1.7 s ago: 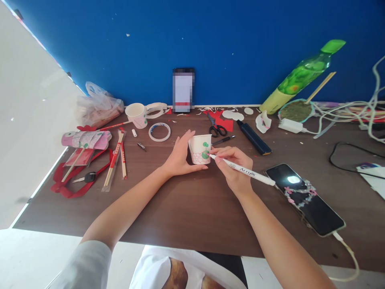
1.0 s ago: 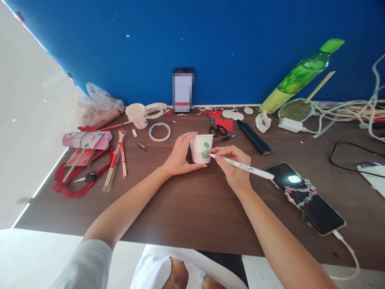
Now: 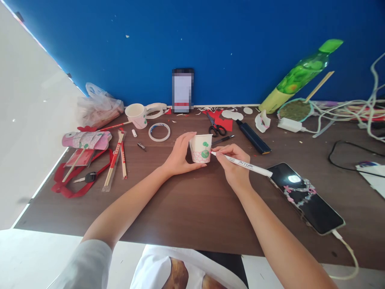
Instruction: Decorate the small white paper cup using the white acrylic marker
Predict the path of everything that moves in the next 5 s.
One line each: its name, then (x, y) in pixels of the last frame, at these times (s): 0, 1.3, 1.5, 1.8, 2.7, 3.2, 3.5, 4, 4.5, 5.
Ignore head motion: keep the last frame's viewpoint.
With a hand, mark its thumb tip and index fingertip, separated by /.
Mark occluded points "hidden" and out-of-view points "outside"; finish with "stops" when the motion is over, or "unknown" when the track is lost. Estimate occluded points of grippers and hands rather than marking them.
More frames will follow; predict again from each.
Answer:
right hand: (216, 151)/(219, 155) (212, 155)/(214, 153) (210, 156)/(213, 156) (210, 157)/(211, 156) (212, 153)/(216, 153) (220, 148)/(225, 150) (218, 150)/(222, 151) (213, 153)/(215, 154) stops

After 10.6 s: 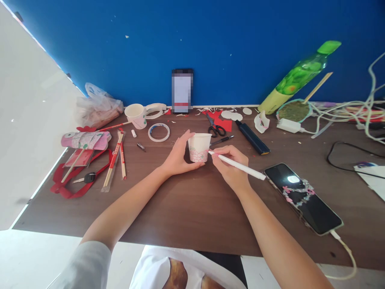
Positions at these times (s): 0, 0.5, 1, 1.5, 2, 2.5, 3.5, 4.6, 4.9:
white acrylic marker: (237, 165) (241, 164) (236, 164) (243, 159) (242, 162) (233, 167) stops
right hand: (213, 154)/(215, 156) (214, 154)/(218, 157) (210, 155)/(214, 157) (218, 150)/(222, 151) (216, 153)/(218, 153) (210, 157)/(211, 156) stops

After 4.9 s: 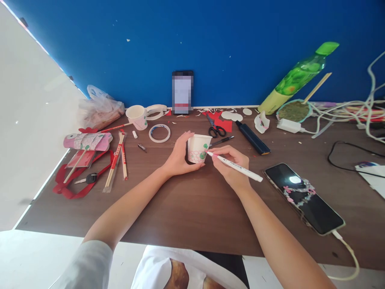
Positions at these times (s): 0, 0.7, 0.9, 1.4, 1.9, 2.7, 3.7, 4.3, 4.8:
white acrylic marker: (235, 166) (244, 160) (245, 161) (235, 164) (234, 166) (236, 164) stops
right hand: (211, 156)/(213, 156) (220, 150)/(223, 153) (219, 151)/(223, 153) (211, 155)/(213, 154) (211, 157)/(212, 156) (213, 155)/(214, 155) (211, 156)/(214, 157) (212, 155)/(216, 156) (212, 153)/(217, 154)

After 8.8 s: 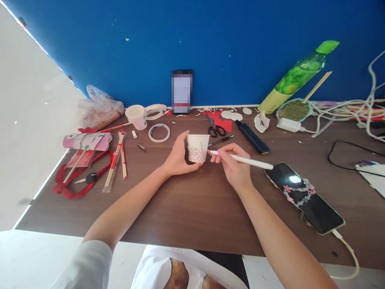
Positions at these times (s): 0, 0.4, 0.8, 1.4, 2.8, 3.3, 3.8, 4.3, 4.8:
white acrylic marker: (241, 159) (236, 166) (233, 166) (236, 165) (232, 168) (233, 167) (234, 167) (236, 166) (238, 164)
right hand: (218, 151)/(219, 154) (211, 156)/(214, 156) (209, 156)/(212, 156) (210, 154)/(214, 156) (208, 160)/(210, 160) (209, 158)/(212, 159) (209, 158)/(213, 159) (211, 157)/(214, 159) (213, 154)/(216, 155)

